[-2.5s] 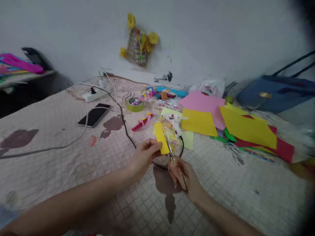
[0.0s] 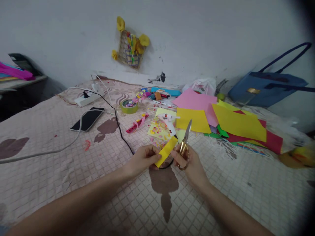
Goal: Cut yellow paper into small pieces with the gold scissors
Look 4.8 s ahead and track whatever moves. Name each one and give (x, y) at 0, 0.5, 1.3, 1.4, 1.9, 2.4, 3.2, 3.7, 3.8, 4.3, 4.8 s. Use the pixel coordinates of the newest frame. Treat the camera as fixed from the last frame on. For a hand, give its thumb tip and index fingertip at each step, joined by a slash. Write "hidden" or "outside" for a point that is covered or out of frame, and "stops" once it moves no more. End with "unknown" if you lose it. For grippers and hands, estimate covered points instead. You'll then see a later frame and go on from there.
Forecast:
gold scissors: (184, 144) (182, 146) (168, 161) (168, 161) (168, 161) (168, 161) (174, 154) (177, 149) (179, 147) (183, 146) (179, 147)
yellow paper strip: (166, 152) (167, 149) (158, 142) (158, 143) (158, 145) (158, 145) (158, 147) (161, 158) (162, 156) (167, 152) (164, 159)
left hand: (165, 156)/(161, 159) (164, 154)/(162, 158) (157, 144)/(154, 146) (158, 145)/(155, 148) (158, 146)/(155, 148) (158, 146)/(156, 148) (159, 148)/(157, 152) (166, 159)/(162, 161) (165, 156)/(160, 158) (165, 152)/(163, 151) (164, 157)/(162, 159)
right hand: (171, 152)/(176, 152) (169, 154)/(174, 156) (166, 163)/(172, 178) (166, 163)/(172, 178) (165, 163)/(171, 177) (166, 163)/(171, 177) (167, 158)/(172, 166) (166, 160)/(171, 159) (168, 158)/(173, 157) (171, 153)/(175, 153) (167, 157)/(173, 156)

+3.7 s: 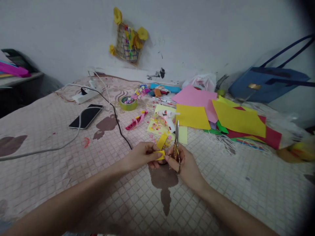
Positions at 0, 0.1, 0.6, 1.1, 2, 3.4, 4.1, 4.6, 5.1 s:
gold scissors: (177, 146) (179, 144) (182, 142) (179, 143) (177, 144) (180, 143) (178, 144) stops
yellow paper strip: (161, 155) (162, 153) (166, 149) (164, 155) (159, 147) (165, 157) (162, 158) stops
left hand: (165, 156)/(161, 157) (164, 152)/(160, 155) (164, 148)/(163, 147) (164, 153)/(162, 155) (160, 146)/(158, 148) (165, 159)/(165, 155) (165, 153)/(159, 155) stops
right hand: (166, 156)/(171, 155) (167, 154)/(172, 153) (170, 150)/(175, 149) (167, 153)/(172, 152) (174, 148)/(170, 157) (168, 152)/(173, 151) stops

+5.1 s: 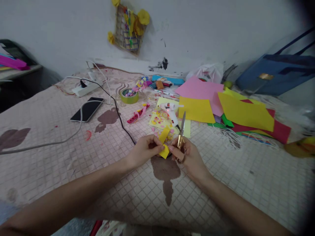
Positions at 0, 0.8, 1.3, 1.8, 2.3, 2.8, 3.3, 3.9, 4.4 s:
gold scissors: (181, 137) (181, 137) (182, 137) (179, 139) (173, 148) (173, 147) (173, 147) (173, 149) (172, 150)
yellow paper strip: (164, 151) (165, 151) (165, 150) (161, 138) (154, 128) (156, 131) (158, 136) stops
left hand: (167, 148)/(162, 148) (169, 151)/(164, 152) (165, 141)/(166, 149) (161, 136)/(158, 138) (153, 128)/(152, 130) (156, 131)/(153, 133) (159, 137)/(157, 136) stops
right hand: (170, 147)/(174, 146) (170, 146)/(174, 145) (171, 145)/(175, 146) (178, 142)/(173, 152) (180, 146)/(172, 165) (179, 143)/(173, 164) (180, 142)/(174, 166) (181, 143)/(176, 166) (179, 146)/(176, 167)

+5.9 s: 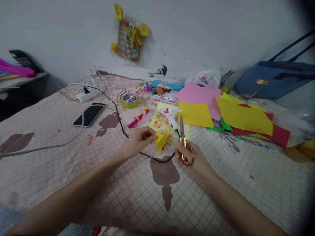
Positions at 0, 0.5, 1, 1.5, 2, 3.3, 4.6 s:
yellow paper strip: (158, 138) (168, 159) (170, 153) (167, 154) (168, 156) (167, 152) (165, 154)
left hand: (157, 137)/(156, 139) (166, 156)/(172, 157) (169, 158)/(168, 158) (167, 158)/(168, 156) (169, 157)/(166, 156) (167, 154)/(165, 150) (168, 156)/(164, 149)
right hand: (176, 143)/(179, 153) (170, 152)/(173, 150) (172, 150)/(177, 149) (172, 150)/(176, 149) (170, 152)/(174, 150) (171, 150)/(174, 149) (168, 153)/(173, 152)

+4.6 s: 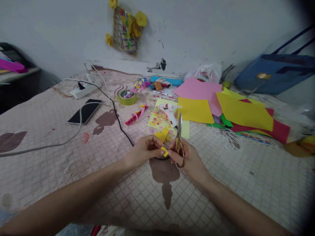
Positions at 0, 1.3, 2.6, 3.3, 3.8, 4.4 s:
left hand: (168, 154)/(163, 147) (169, 154)/(165, 148) (166, 146)/(165, 156) (163, 143)/(164, 148) (165, 150)/(162, 150) (166, 152)/(162, 155)

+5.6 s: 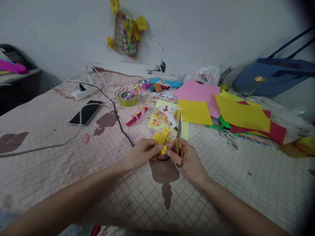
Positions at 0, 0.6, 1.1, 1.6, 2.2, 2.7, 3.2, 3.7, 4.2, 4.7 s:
yellow paper strip: (164, 150) (162, 149) (165, 153) (165, 152) (164, 150) (163, 148) (165, 152) (163, 149) (163, 154) (160, 144)
left hand: (165, 147)/(162, 156) (166, 148)/(163, 153) (167, 154)/(163, 159) (167, 155)/(164, 158) (166, 153)/(163, 158) (165, 151)/(162, 155) (167, 154)/(162, 159) (165, 150)/(162, 153) (165, 150)/(160, 155) (163, 143)/(158, 149)

